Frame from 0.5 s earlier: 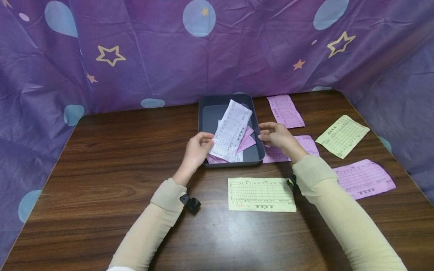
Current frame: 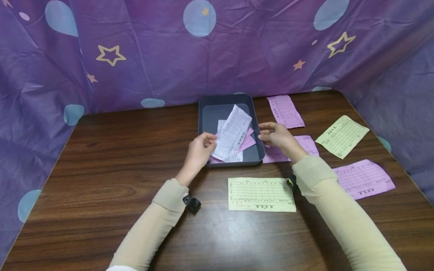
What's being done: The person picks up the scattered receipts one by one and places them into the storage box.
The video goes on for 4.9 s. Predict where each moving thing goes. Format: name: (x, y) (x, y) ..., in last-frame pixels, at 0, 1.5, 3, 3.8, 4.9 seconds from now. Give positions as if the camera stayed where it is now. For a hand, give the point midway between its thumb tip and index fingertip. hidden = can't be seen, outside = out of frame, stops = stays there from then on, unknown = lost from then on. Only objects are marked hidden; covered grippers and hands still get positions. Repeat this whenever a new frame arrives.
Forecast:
left hand: (222, 141) (220, 140) (207, 138) stops
right hand: (263, 131) (264, 131) (264, 132) (269, 148) (265, 179)

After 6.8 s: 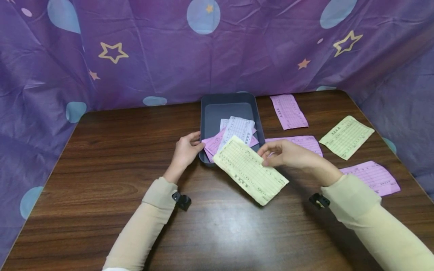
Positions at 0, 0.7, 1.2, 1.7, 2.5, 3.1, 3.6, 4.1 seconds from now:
yellow receipt: (250, 170) (247, 129) (240, 128) (236, 134) (236, 136) (234, 139) stops
right hand: (265, 161) (264, 129) (258, 128) (253, 131) (254, 131) (256, 130) (278, 127) (323, 126)

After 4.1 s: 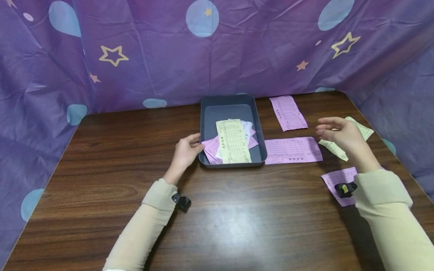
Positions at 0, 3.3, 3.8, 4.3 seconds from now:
pink receipt: (339, 181) hidden (330, 149) (311, 135)

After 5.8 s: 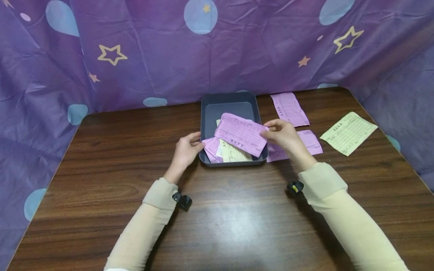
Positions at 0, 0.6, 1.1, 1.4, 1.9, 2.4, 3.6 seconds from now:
pink receipt: (241, 134) (234, 136) (229, 137) stops
right hand: (267, 131) (262, 133) (257, 136) (256, 138) (261, 137) (291, 124) (354, 135)

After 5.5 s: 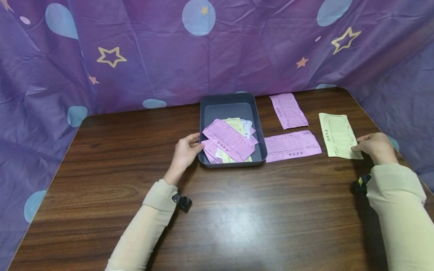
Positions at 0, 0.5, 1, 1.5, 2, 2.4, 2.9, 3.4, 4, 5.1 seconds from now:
yellow receipt: (339, 136) (338, 130) (338, 123) (327, 109) (285, 111) (255, 120) (235, 128) (230, 134) (229, 135) (227, 140)

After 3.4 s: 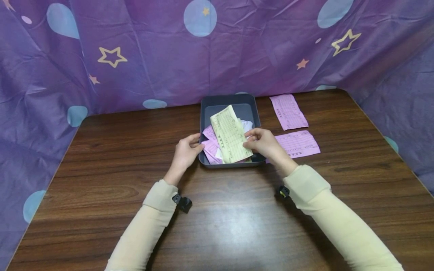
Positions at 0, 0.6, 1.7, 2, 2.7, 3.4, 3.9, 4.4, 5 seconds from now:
right hand: (250, 141) (251, 139) (256, 135) (270, 128) (301, 125) (311, 133) (312, 138) (315, 140) (318, 137)

